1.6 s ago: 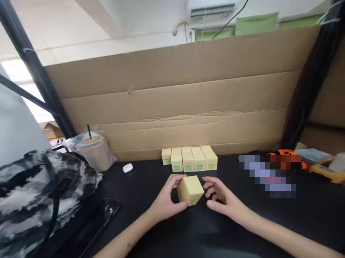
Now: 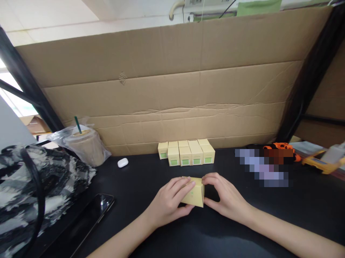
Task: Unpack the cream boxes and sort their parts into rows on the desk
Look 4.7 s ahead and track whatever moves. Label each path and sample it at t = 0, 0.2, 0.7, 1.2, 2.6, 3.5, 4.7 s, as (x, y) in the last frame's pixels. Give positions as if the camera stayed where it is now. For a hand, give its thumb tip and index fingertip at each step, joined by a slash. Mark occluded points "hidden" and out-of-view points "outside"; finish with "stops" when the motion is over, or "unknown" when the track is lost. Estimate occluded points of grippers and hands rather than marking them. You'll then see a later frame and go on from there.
cream box with green label: (195, 192) (195, 193) (184, 184) (187, 190) (189, 189) (184, 181) (189, 183)
green plastic lid: hidden hidden hidden hidden (195, 190) (209, 177) (210, 185)
small yellow loop: hidden hidden hidden hidden (200, 193) (212, 171) hidden
left hand: (191, 202)/(197, 184) (190, 201)/(197, 184) (182, 192)/(183, 171) (181, 200)/(193, 185) (186, 195)/(189, 191) (176, 186)/(181, 180) (182, 193)/(193, 190)
right hand: (207, 196)/(203, 187) (207, 195)/(203, 186) (209, 199)/(209, 193) (204, 208)/(196, 195) (206, 193)/(203, 195) (214, 171)/(210, 170) (202, 207)/(199, 196)

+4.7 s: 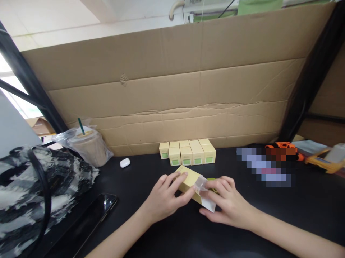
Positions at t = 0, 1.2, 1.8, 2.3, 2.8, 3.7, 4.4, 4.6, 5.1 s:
cream box with green label: (190, 182) (184, 174) (189, 184) (190, 186) (190, 188) (140, 168) (142, 166) (140, 165) (131, 164)
green plastic lid: (211, 182) (211, 182) (211, 182) (211, 182) (211, 182) (211, 182) (211, 182) (211, 189) (209, 190)
clear plastic cup with yellow sticker: (201, 184) (227, 182) (224, 186) stops
left hand: (183, 193)/(193, 189) (178, 174)/(175, 168) (186, 181)/(193, 185) (187, 182)/(196, 185) (186, 181)/(192, 181) (142, 160)/(138, 156) (145, 171)/(142, 166) (143, 168)/(140, 163) (159, 161)/(157, 159)
right hand: (203, 206)/(200, 195) (230, 189)/(214, 166) (208, 199)/(197, 195) (212, 198)/(204, 199) (211, 208)/(202, 205) (225, 178)/(217, 177) (222, 191)/(211, 182) (219, 196)/(207, 185) (216, 193)/(206, 182)

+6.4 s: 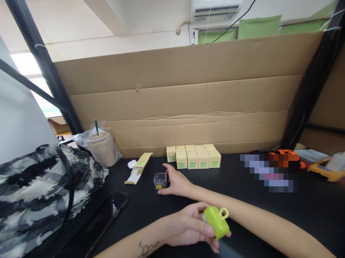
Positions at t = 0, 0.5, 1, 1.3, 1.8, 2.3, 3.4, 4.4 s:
green plastic lid: (216, 222) (207, 197) (207, 197) (207, 198) (204, 199) (209, 195) (211, 177) (202, 190)
white egg-shaped insert: (205, 219) (200, 201) (201, 203) (202, 206) (200, 207) (200, 204) (189, 187) (188, 186)
small yellow loop: (224, 213) (213, 192) hidden hidden hidden (213, 189) hidden (208, 190)
left hand: (214, 237)/(221, 216) (205, 192)/(207, 197) (212, 203)/(204, 198) (213, 212)/(205, 194) (210, 205)/(204, 195) (208, 212)/(203, 193) (191, 185)/(190, 183) (205, 190)/(205, 189)
right hand: (161, 181)/(160, 171) (214, 193)/(207, 180) (211, 213)/(204, 191) (215, 217)/(203, 195) (213, 216)/(196, 193) (211, 209)/(203, 187) (214, 188)/(208, 172) (210, 190)/(205, 185)

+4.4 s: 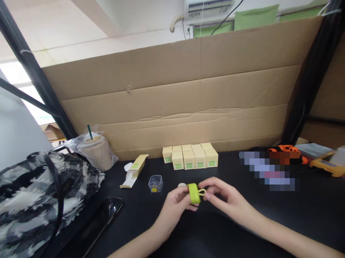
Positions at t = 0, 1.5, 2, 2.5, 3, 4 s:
green plastic lid: (194, 193) (197, 203) (203, 206) (238, 150) (236, 164) hidden
small yellow loop: (202, 192) (204, 203) (209, 206) (212, 189) (214, 196) (212, 194)
left hand: (199, 192)/(200, 191) (204, 205)/(201, 209) (205, 205)/(203, 208) (212, 191)/(209, 187) (218, 191)/(215, 185) (213, 233)/(208, 240)
right hand: (205, 193)/(200, 186) (201, 201)/(205, 208) (209, 218)/(196, 198) (232, 154)/(238, 148) (230, 166)/(228, 160) (213, 164)/(211, 157)

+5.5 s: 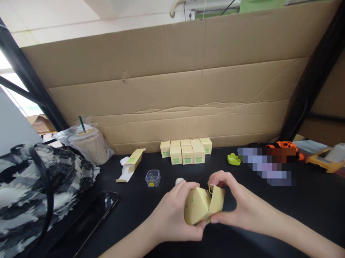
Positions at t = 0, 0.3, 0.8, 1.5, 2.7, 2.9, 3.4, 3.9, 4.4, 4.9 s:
cream box with green label: (202, 205) (199, 208) (201, 216) (206, 212) (187, 177) (192, 180) (194, 181) (190, 182) (196, 192) (194, 204)
green plastic lid with loop and insert: hidden hidden (207, 214) (209, 196) (209, 201) stops
left hand: (201, 226)/(201, 191) (201, 232)/(201, 197) (205, 237)/(195, 206) (196, 219)/(206, 196) (190, 177)/(177, 168) (193, 179)/(179, 175) (193, 182)/(183, 175) (188, 175)/(187, 174) (194, 184)/(193, 178) (202, 197)/(194, 183)
right hand: (216, 215)/(213, 191) (239, 257)/(225, 250) (228, 235)/(214, 223) (217, 205)/(217, 212) (211, 203)/(207, 184) (210, 210)/(199, 205) (216, 203)/(205, 200) (215, 221)/(199, 219) (215, 227)/(201, 224) (213, 235)/(199, 231)

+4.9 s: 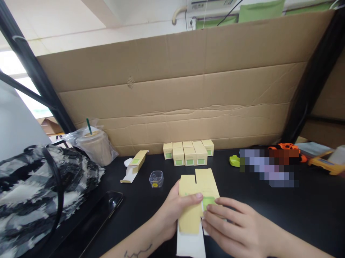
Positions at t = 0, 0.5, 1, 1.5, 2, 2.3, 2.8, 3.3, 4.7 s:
cream box with green label: (197, 201) (206, 193) (155, 147) (119, 160) (118, 163) (117, 166) stops
green plastic lid with loop and insert: (212, 198) (212, 198) (212, 198) (212, 198) (210, 201) (209, 203) (207, 213) (216, 194) (213, 202)
clear plastic cup with yellow sticker: (212, 213) (212, 213) (212, 213) (212, 213) (210, 212) (209, 215) (208, 225) (187, 208) (144, 185)
left hand: (205, 196)/(197, 183) (185, 175)/(185, 163) (144, 156)/(149, 151) (111, 170)/(111, 158) unknown
right hand: (217, 232)/(203, 229) (222, 219)/(211, 215) (224, 196)/(215, 192) (221, 193)/(214, 191) (213, 215)/(205, 196) (213, 218)/(207, 201) (207, 207)/(211, 211) (218, 185)/(217, 189) (212, 192)/(213, 197)

